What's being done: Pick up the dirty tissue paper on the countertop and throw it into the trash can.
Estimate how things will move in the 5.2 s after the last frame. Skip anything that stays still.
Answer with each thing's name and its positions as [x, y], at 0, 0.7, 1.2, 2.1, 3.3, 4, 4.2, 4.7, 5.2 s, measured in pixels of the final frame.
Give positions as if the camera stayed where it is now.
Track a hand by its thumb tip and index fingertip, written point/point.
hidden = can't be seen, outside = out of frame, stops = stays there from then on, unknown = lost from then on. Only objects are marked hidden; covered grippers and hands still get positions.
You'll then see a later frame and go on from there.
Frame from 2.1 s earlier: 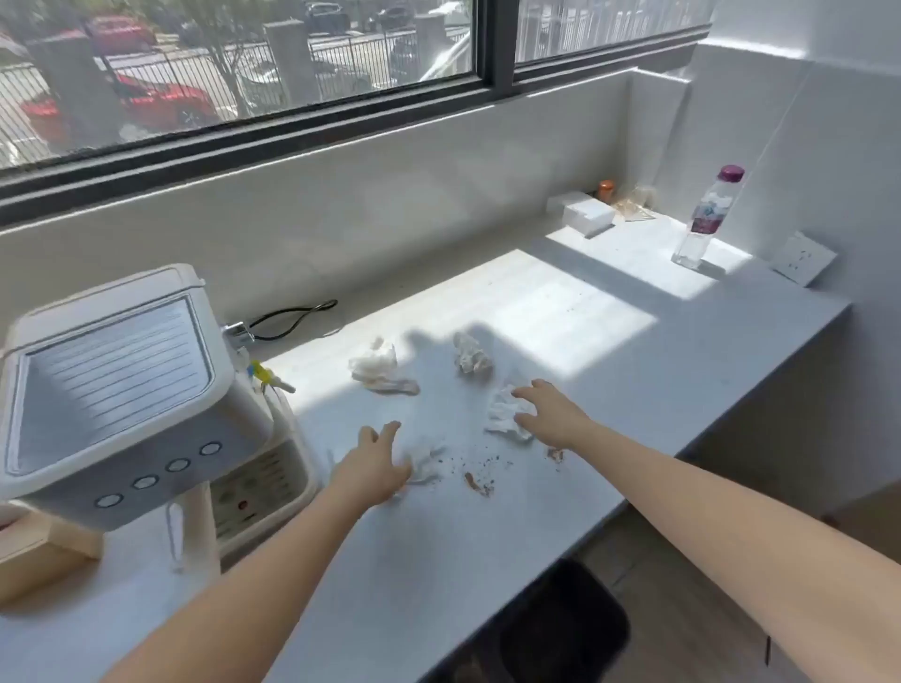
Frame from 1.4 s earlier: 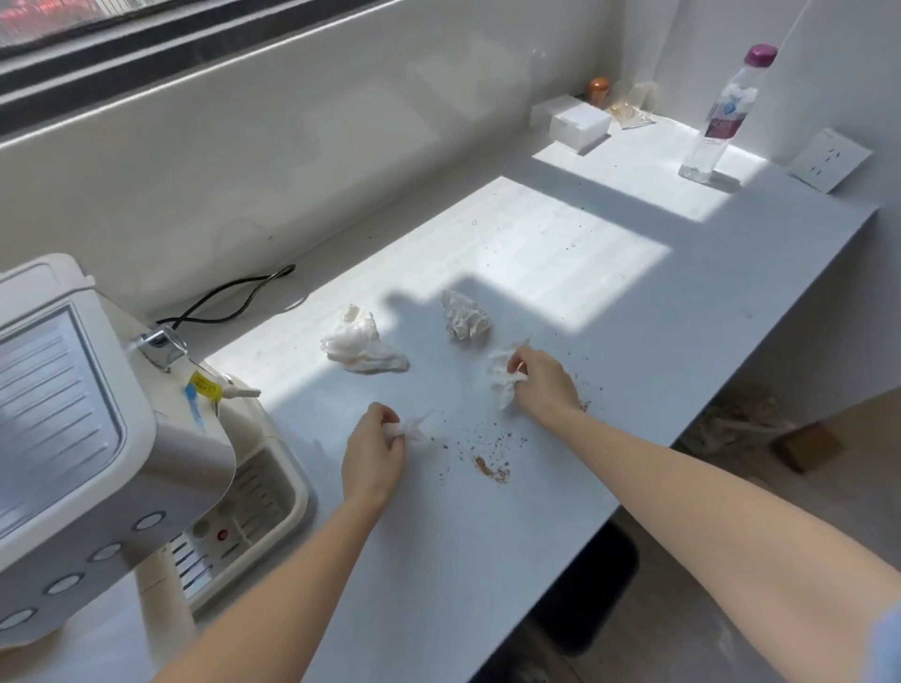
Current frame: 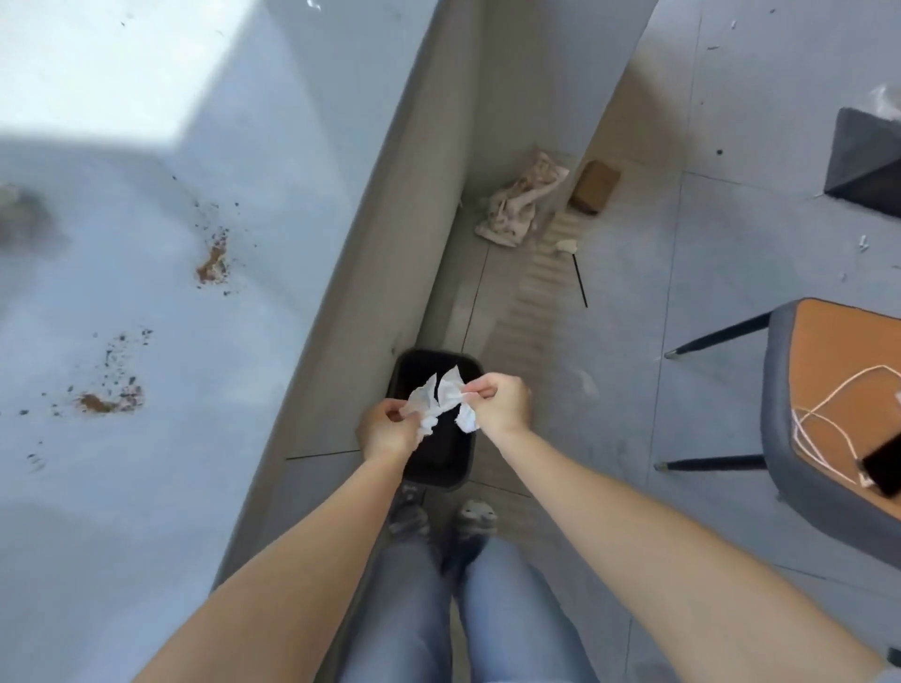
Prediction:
crumpled dirty tissue: [421, 404] [415, 428] stops
crumpled dirty tissue: [456, 396] [443, 437] stops
crumpled dirty tissue: outside outside outside outside outside outside [26, 242] [295, 312] [411, 427]
crumpled dirty tissue: [17, 218] [17, 218] [17, 218] [17, 218] [7, 254] [21, 225] [78, 206] [347, 302] [438, 352]
left hand: [412, 414]/[412, 407] [425, 418]/[407, 403] [439, 310]/[398, 257] outside outside outside outside [262, 320]/[250, 337] [405, 422]/[398, 427]
right hand: [470, 397]/[463, 392] [448, 409]/[451, 385] [444, 276]/[458, 223] outside outside outside [44, 191]/[13, 199] [370, 300]/[346, 308] [455, 352]/[442, 351]

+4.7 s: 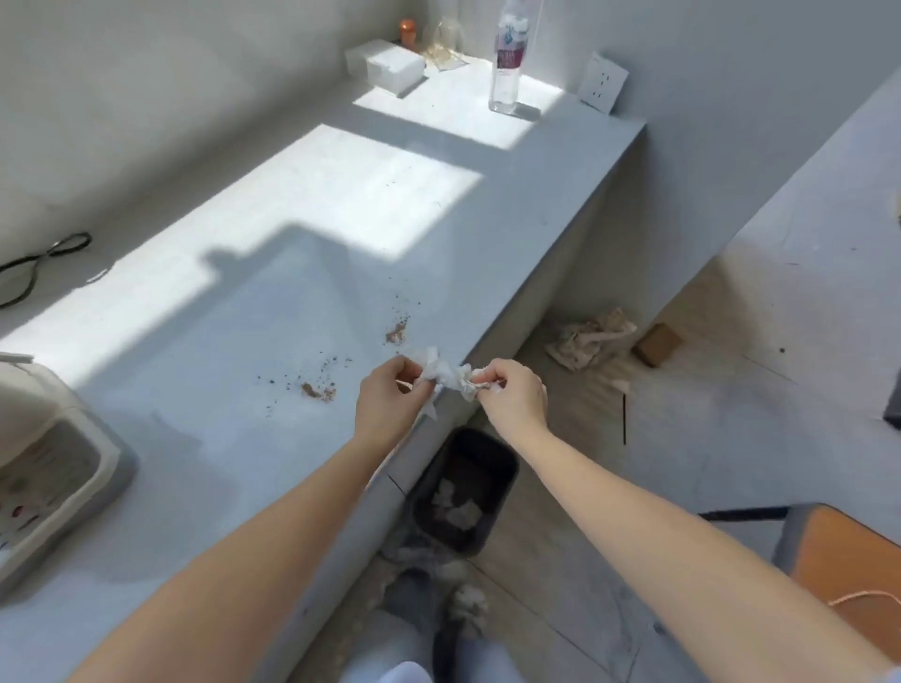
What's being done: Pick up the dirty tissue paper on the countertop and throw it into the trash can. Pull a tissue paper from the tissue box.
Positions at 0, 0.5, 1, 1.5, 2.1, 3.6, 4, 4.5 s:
crumpled dirty tissue: [434, 376] [462, 483] [450, 503] hidden hidden hidden hidden hidden
crumpled dirty tissue: [465, 380] [501, 432] [490, 471] [476, 464] hidden hidden hidden hidden
left hand: [434, 379]/[426, 385] [467, 472]/[460, 474] [453, 489]/[448, 491] [461, 463]/[441, 459] [512, 391]/[486, 368] unknown
right hand: [486, 386]/[472, 386] [516, 437]/[507, 432] [488, 466]/[491, 469] [492, 462]/[500, 455] [526, 387]/[541, 362] outside outside outside

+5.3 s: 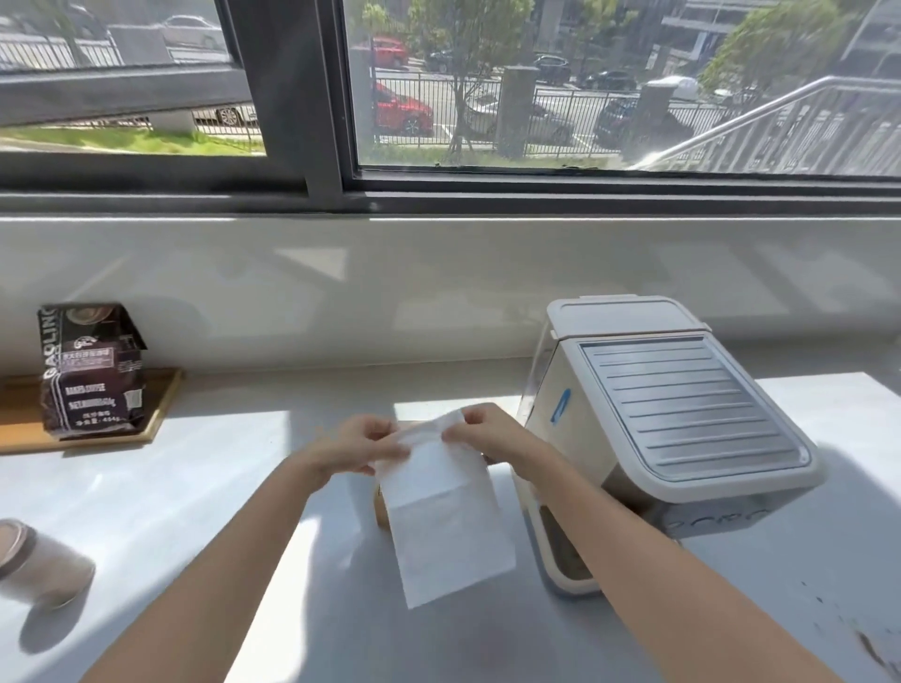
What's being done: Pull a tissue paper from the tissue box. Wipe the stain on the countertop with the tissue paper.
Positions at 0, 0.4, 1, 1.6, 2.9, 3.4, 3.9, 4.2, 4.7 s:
white tissue sheet: [442, 510] [424, 490] [424, 443] [447, 411] outside outside [788, 529] [736, 540] [789, 565]
left hand: [411, 452]/[406, 453] [405, 452]/[407, 451] [412, 394]/[411, 395] [440, 390]/[446, 385] outside outside [785, 543]/[783, 549] [739, 562]/[730, 518] [824, 555]/[788, 529]
right hand: [451, 438]/[453, 443] [445, 451]/[451, 458] [438, 387]/[426, 373] [466, 346]/[479, 326] outside outside outside outside outside

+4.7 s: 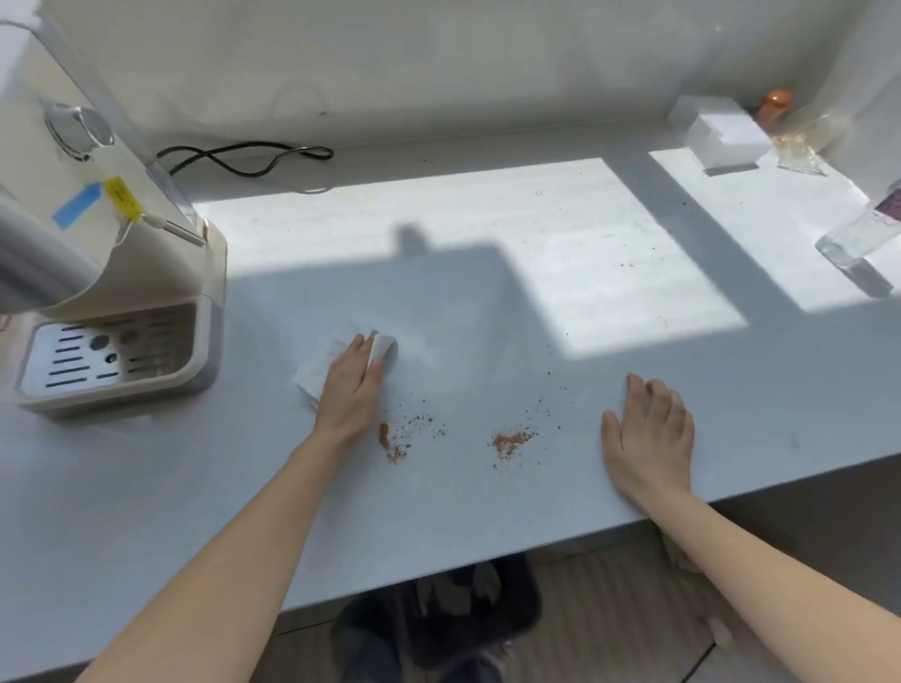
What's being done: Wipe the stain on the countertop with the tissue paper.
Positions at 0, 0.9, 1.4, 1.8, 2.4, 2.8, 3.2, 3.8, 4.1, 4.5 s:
white tissue sheet: [342, 366] [457, 452] [254, 418] [294, 381] [445, 445] [432, 470] [154, 454] [296, 422] [397, 454] [411, 494]
left hand: [378, 352]/[372, 330] [470, 437]/[482, 419] [221, 403]/[249, 387] [292, 368]/[302, 396] [439, 429]/[464, 455] [400, 456]/[423, 448] [129, 450]/[137, 426] [298, 423]/[314, 438] [396, 453]/[411, 454] [395, 485]/[415, 473]

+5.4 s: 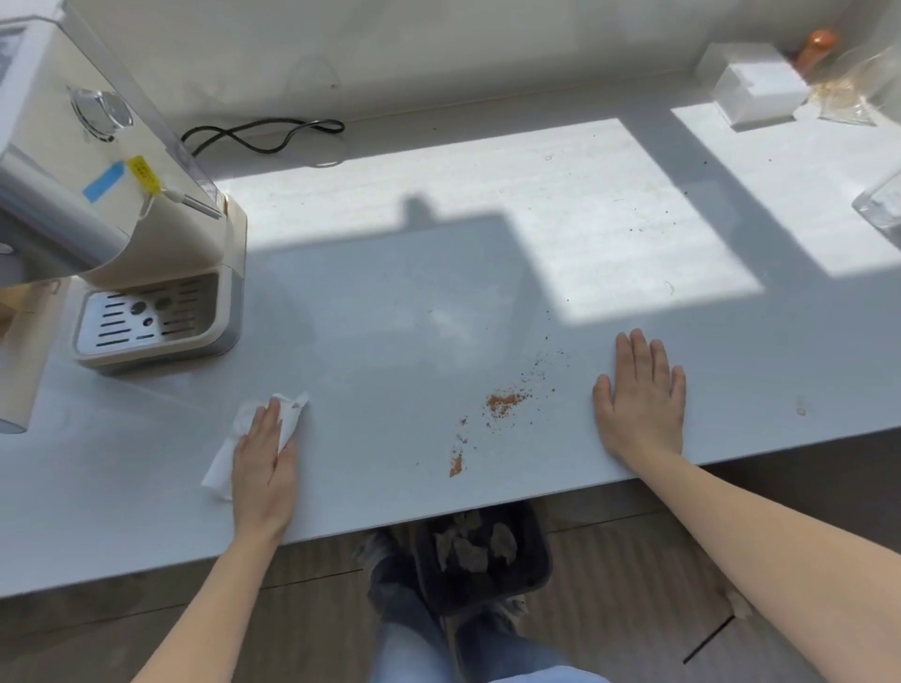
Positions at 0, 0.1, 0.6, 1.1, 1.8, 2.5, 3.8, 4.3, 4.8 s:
white tissue sheet: [253, 444] [297, 439] [438, 428] [368, 382] [420, 251] [457, 346] [562, 305] [527, 395] [513, 421]
left hand: [287, 442]/[277, 401] [329, 437]/[319, 396] [463, 427]/[452, 388] [369, 362]/[342, 343] [429, 238]/[420, 213] [473, 366]/[473, 315] [570, 316]/[589, 308] [533, 407]/[553, 403] [509, 409]/[531, 430]

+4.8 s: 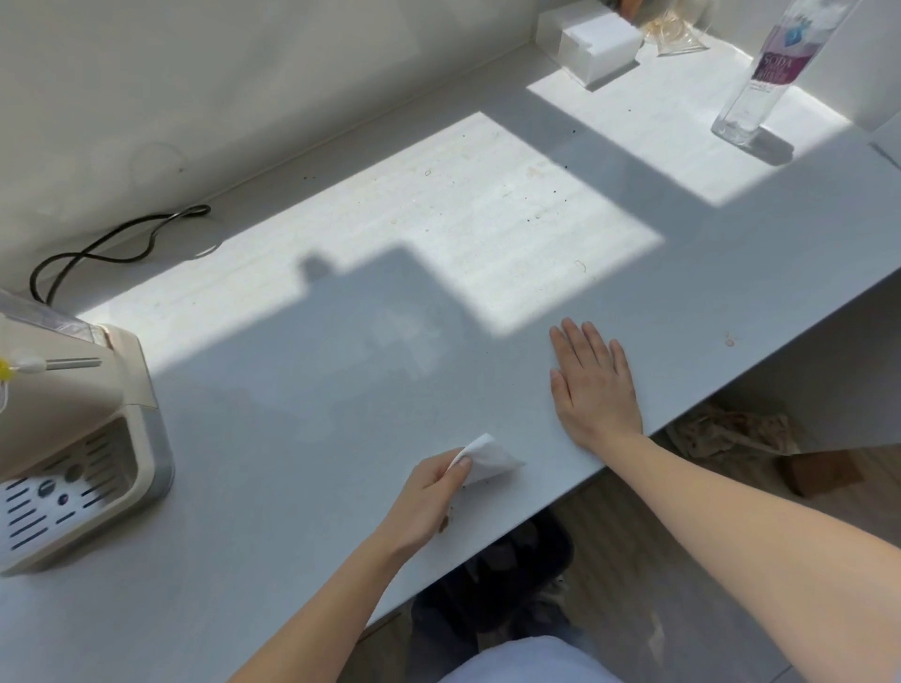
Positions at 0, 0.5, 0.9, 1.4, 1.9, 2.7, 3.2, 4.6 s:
white tissue sheet: [479, 462] [409, 371] [425, 432] [407, 468] [202, 503] [397, 485] [287, 538] [461, 490]
left hand: [471, 452]/[498, 465] [397, 370]/[414, 357] [420, 431]/[434, 406] [393, 474]/[423, 468] [175, 491]/[194, 478] [405, 478]/[397, 447] [311, 511]/[280, 485] [492, 500]/[487, 455]

